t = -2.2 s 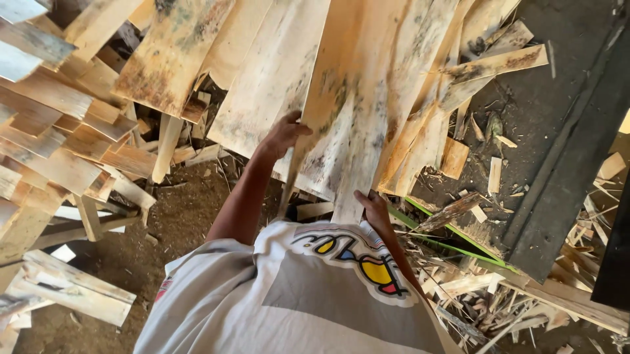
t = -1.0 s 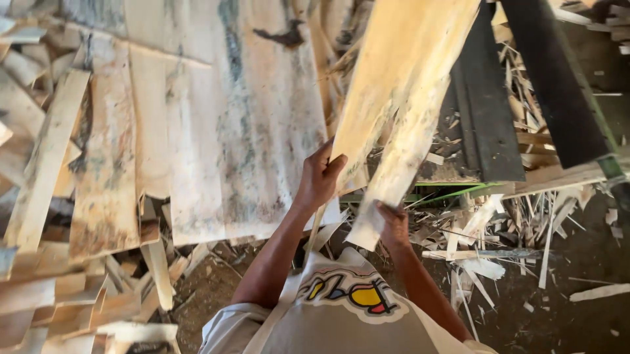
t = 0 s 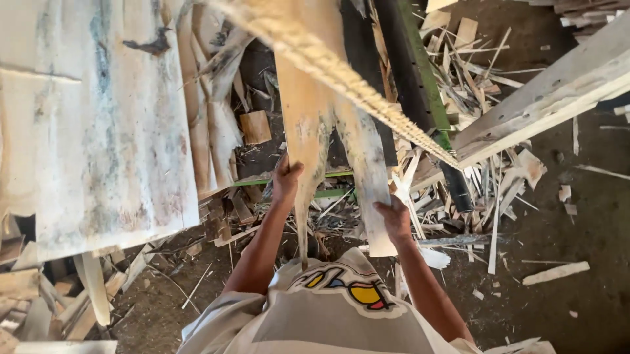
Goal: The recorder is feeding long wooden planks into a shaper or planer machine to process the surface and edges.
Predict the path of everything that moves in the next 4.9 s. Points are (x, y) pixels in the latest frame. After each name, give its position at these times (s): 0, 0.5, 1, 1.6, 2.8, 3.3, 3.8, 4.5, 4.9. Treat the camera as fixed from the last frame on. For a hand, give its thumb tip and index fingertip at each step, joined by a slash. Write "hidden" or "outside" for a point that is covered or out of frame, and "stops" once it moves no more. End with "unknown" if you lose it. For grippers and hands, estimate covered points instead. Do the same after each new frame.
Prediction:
long pale wood veneer sheet: (323, 103) (345, 86) (374, 97) (385, 102) (386, 112) (378, 117) (372, 131) (378, 125) (372, 119)
green cutter blade lever with black handle: (418, 84) (418, 84) (418, 84) (435, 104) (440, 112) (428, 111) (414, 117) (416, 123) (410, 123)
left hand: (303, 165)/(301, 153) (322, 159)/(320, 156) (358, 172)/(356, 182) (377, 173)/(366, 155) (377, 153)/(368, 139) (371, 148)/(363, 134) (367, 145)/(359, 133) stops
right hand: (388, 203)/(381, 196) (405, 198)/(405, 194) (438, 213)/(436, 210) (467, 194)/(463, 188) (443, 198)/(445, 182) (428, 194)/(430, 180) (418, 197)/(420, 184) (415, 203)/(422, 184) (409, 205)/(413, 196)

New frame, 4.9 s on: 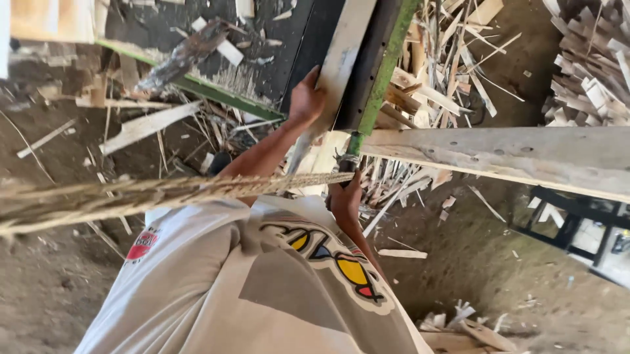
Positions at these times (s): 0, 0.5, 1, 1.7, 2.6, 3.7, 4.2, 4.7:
long pale wood veneer sheet: (341, 59) (340, 23) (310, 8) outside outside (108, 68) hidden hidden
green cutter blade lever with black handle: (379, 88) (416, 75) (423, 83) (420, 84) (381, 94) (281, 58) stops
left hand: (320, 86)/(320, 65) (316, 77)/(316, 76) outside (262, 5)/outside (281, 33)/(277, 26) (211, 145)/(209, 139) outside (96, 132)/(104, 126)
right hand: (332, 179)/(341, 170) (344, 183)/(354, 173) (355, 175)/(365, 164) (361, 180)/(375, 163) (332, 175)/(350, 163) (285, 174)/(288, 168) outside (224, 190)/(225, 185)

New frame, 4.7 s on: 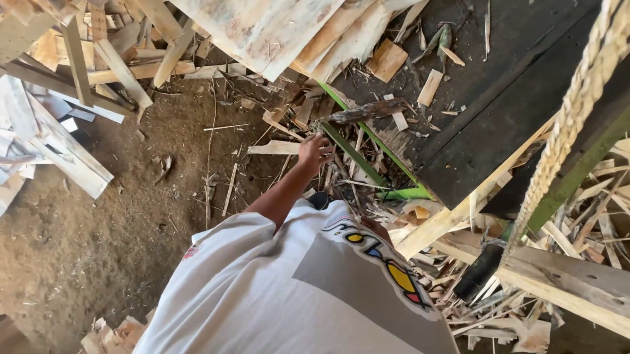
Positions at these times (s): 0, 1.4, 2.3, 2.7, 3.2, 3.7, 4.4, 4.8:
long pale wood veneer sheet: hidden (250, 130) outside outside hidden hidden hidden hidden
left hand: (319, 134)/(320, 133) (213, 119)/(218, 119) (157, 6)/(159, 7) outside (193, 17)/(192, 11) (254, 38)/(259, 21) (315, 106)/(328, 91) (365, 158)/(378, 151)
right hand: (362, 220)/(361, 216) (259, 127)/(260, 127) (177, 35)/(176, 28) outside (208, 64)/(209, 58) (233, 83)/(239, 77) (308, 142)/(313, 139) (362, 188)/(368, 184)

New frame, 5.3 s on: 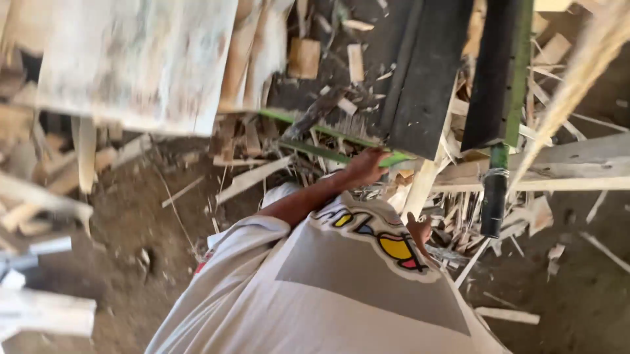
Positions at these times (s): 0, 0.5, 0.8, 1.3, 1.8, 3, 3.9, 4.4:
forked wood veneer piece: (425, 177) (413, 150) (420, 177) (432, 114) (448, 129) (483, 110) (446, 187) (435, 185)
left hand: (389, 171)/(392, 153) (314, 198)/(313, 191) (306, 200)/(305, 196) (315, 175)/(315, 170) (361, 114)/(360, 105) (478, 127)/(474, 109) (400, 151)/(395, 139) (399, 148)/(397, 136)
right hand: (410, 214)/(433, 215) (391, 207)/(411, 206) (404, 194)/(402, 195) (417, 187)/(423, 194) (430, 212)/(435, 214) (486, 200)/(491, 197) (454, 179)/(451, 174) (437, 139)/(439, 148)

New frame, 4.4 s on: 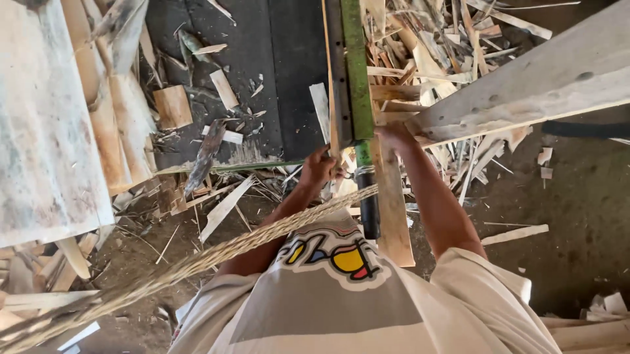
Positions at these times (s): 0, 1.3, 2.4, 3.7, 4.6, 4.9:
green cutter blade lever with black handle: (358, 88) (358, 88) (358, 88) (337, 85) (303, 96) (307, 102)
forked wood veneer piece: (388, 172) outside (294, 40) (305, 64) (320, 78) (323, 80)
left hand: (334, 159)/(330, 144) (335, 156)/(341, 144) (285, 76)/(286, 76) (293, 97)/(285, 80) (309, 122)/(306, 103) (311, 116)/(305, 97)
right hand: (373, 128)/(379, 134) (463, 42)/(481, 22) (381, 84)/(401, 56) (368, 214)/(375, 178) (356, 213)/(363, 167) (353, 213)/(359, 170)

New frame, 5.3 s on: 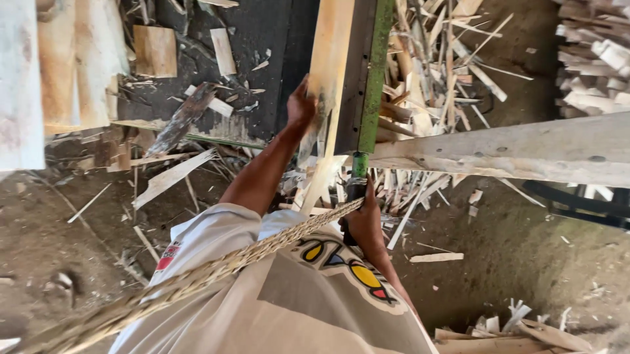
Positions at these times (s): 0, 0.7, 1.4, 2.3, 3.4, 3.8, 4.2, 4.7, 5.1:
green cutter blade lever with black handle: (372, 98) (368, 98) (356, 111) (374, 104) (366, 105) (367, 110) (386, 104) (366, 111) (369, 107)
forked wood veneer piece: (328, 69) (326, 62) (311, 71) (267, 69) (206, 70) (200, 67) (198, 44) (179, 41) (275, 86)
left hand: (312, 98)/(308, 73) (313, 111)/(308, 90) (305, 113)/(296, 94) (240, 128)/(229, 106) (225, 80)/(229, 88) (227, 66)/(230, 68) (227, 50)/(223, 50) (210, 49)/(205, 46) (284, 34)/(247, 14)
right hand: (343, 207)/(365, 173) (347, 207)/(365, 168) (334, 210)/(352, 177) (347, 207)/(373, 174) (346, 209)/(370, 173) (346, 211)/(371, 175) (405, 191)/(390, 168) (339, 201)/(352, 185) (342, 197)/(354, 183)

